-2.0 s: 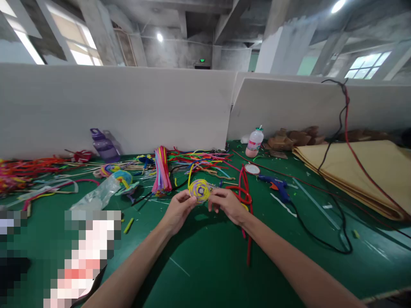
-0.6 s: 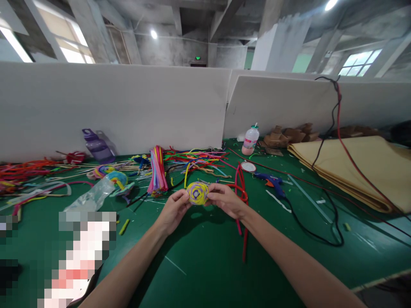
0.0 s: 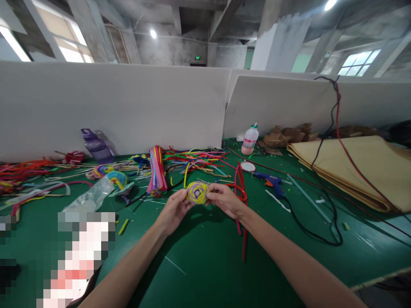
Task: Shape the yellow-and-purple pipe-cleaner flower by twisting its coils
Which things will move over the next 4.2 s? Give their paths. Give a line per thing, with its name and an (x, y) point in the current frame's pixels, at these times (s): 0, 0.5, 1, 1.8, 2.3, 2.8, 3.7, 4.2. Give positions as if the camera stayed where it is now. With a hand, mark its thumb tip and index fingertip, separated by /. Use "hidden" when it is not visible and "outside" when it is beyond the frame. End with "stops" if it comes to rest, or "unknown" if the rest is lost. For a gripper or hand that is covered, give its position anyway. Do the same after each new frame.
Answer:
yellow-and-purple pipe-cleaner flower: (197, 193) (198, 199) (198, 199) (194, 202) (193, 201) (202, 188) (190, 189) (196, 192)
left hand: (188, 192)/(192, 191) (190, 196)/(191, 197) (190, 196)/(192, 197) (190, 199)/(191, 195) (189, 199)/(191, 190) (188, 188)/(192, 188) (192, 194)/(192, 195) (197, 197)/(196, 198)
right hand: (208, 196)/(208, 194) (209, 195)/(209, 196) (209, 196)/(209, 197) (204, 201)/(203, 202) (203, 204)/(202, 203) (208, 199)/(203, 199) (208, 191)/(209, 193) (207, 194)/(206, 198)

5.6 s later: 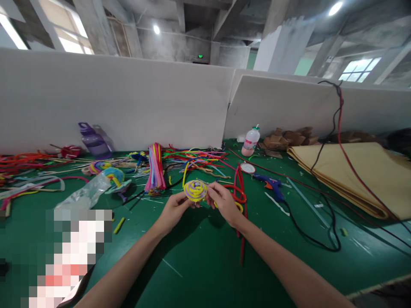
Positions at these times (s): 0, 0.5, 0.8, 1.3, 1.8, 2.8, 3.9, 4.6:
left hand: (196, 200)/(199, 201) (196, 200)/(197, 200) (194, 199)/(196, 195) (196, 202)/(198, 194) (195, 201)/(198, 198) (187, 190)/(190, 190) (187, 196)/(188, 194) (186, 194)/(187, 194)
right hand: (209, 189)/(207, 195) (213, 183)/(207, 188) (212, 184)/(206, 188) (207, 191)/(208, 196) (206, 195)/(207, 200) (205, 193)/(205, 195) (205, 198)/(206, 200) (204, 199)/(206, 200)

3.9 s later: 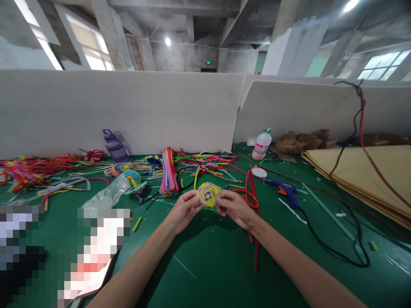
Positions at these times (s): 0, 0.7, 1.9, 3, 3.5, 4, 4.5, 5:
yellow-and-purple pipe-cleaner flower: (208, 194) (208, 194) (208, 193) (217, 183) (213, 201) (205, 187) stops
left hand: (201, 197)/(202, 196) (200, 196)/(200, 196) (199, 194)/(200, 192) (203, 193)/(204, 186) (214, 212)/(215, 210) (209, 199)/(212, 200) (209, 201)/(209, 203) (209, 200)/(210, 204)
right hand: (218, 201)/(219, 202) (217, 201)/(219, 203) (217, 200)/(219, 200) (229, 188)/(231, 192) (222, 194)/(221, 197) (220, 194)/(218, 196) stops

